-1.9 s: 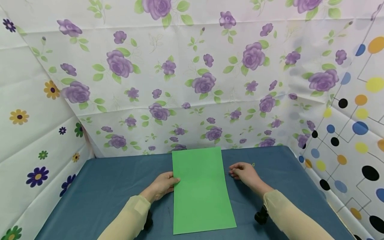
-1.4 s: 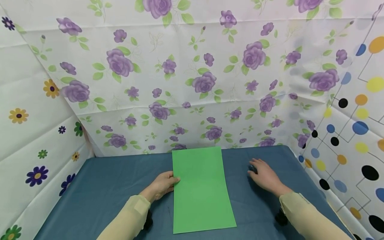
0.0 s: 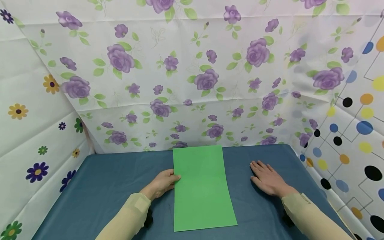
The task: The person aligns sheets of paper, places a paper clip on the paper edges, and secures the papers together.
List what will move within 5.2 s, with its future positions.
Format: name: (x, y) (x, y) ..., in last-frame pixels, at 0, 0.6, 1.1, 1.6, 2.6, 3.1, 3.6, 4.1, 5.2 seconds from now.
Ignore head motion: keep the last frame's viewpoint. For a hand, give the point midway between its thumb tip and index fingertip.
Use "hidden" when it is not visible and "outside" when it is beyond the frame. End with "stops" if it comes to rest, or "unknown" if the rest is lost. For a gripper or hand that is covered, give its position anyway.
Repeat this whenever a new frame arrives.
small paper clip: hidden hidden (239, 170) (238, 170) (238, 169) (238, 169) (238, 169) (239, 166) (237, 162)
right hand: (247, 169) (237, 172) (236, 169) (235, 167) (236, 168) (236, 168) (235, 168) (234, 165) (233, 157)

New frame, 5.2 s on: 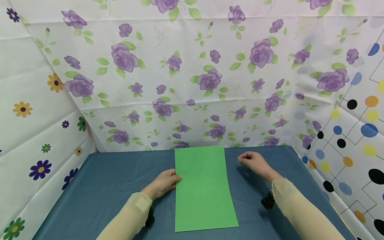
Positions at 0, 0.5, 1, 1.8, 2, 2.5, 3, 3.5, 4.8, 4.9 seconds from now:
small paper clip: (239, 163) (232, 157) (222, 150) (216, 145) (214, 145) (212, 141) (210, 143) (203, 144) (183, 143) (183, 143)
right hand: (235, 158) (228, 152) (218, 145) (213, 142) (211, 143) (208, 136) (206, 135) (199, 136) (182, 140) (181, 140)

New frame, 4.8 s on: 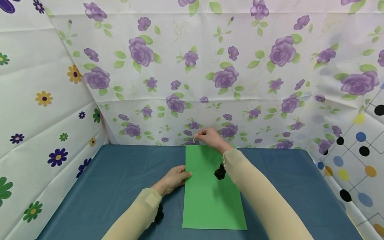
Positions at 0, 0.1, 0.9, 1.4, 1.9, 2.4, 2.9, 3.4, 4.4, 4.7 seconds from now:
right hand: (193, 137) (192, 137) (193, 141) (191, 142) (193, 141) (193, 143) (191, 140) (194, 142) stops

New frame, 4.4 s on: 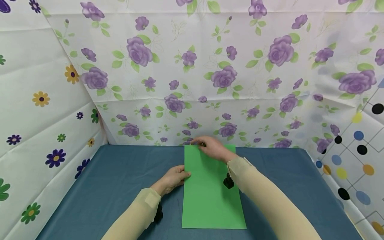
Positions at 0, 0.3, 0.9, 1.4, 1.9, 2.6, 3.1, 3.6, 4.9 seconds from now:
right hand: (192, 145) (192, 144) (192, 146) (193, 146) (201, 142) (235, 155) (230, 166) (228, 171) (229, 174)

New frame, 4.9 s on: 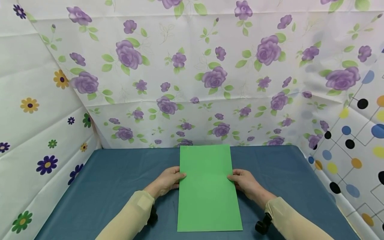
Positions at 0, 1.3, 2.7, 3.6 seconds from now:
left hand: (185, 171) (183, 181) (182, 178) (180, 181)

